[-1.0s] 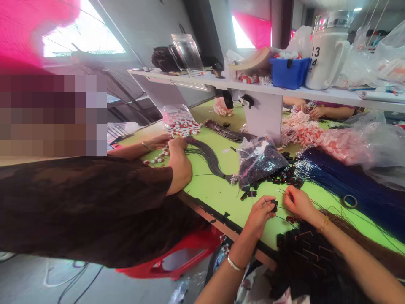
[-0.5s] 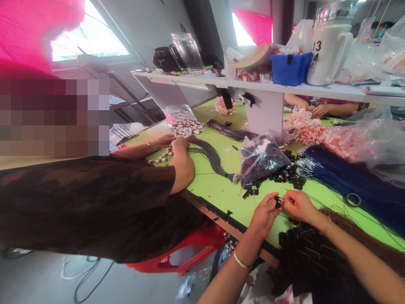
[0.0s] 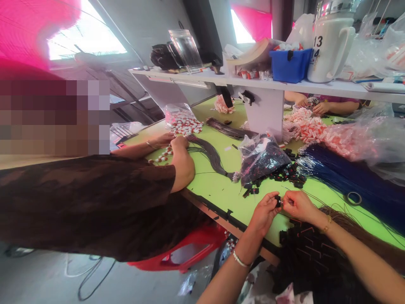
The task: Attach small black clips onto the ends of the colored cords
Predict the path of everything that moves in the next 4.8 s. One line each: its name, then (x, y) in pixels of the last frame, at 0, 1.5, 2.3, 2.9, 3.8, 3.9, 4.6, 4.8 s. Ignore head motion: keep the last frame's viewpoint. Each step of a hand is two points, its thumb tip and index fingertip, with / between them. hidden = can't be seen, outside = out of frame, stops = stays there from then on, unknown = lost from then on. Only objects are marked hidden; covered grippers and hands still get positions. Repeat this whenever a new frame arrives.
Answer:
small black clip: (278, 201) (292, 205) (290, 202) (290, 204) hidden hidden hidden hidden
thin dark cord: (283, 200) (299, 197) (295, 198) (294, 199) hidden hidden hidden hidden
left hand: (279, 201)/(278, 194) (295, 203)/(292, 200) (292, 202)/(289, 198) (293, 203)/(290, 199) (312, 237)/(317, 225) (283, 208)/(289, 204) (267, 206)/(270, 208) (267, 204)/(269, 200)
right hand: (286, 203)/(288, 207) (305, 187)/(305, 190) (299, 203)/(301, 206) (297, 204)/(298, 207) (282, 213)/(285, 216) unknown

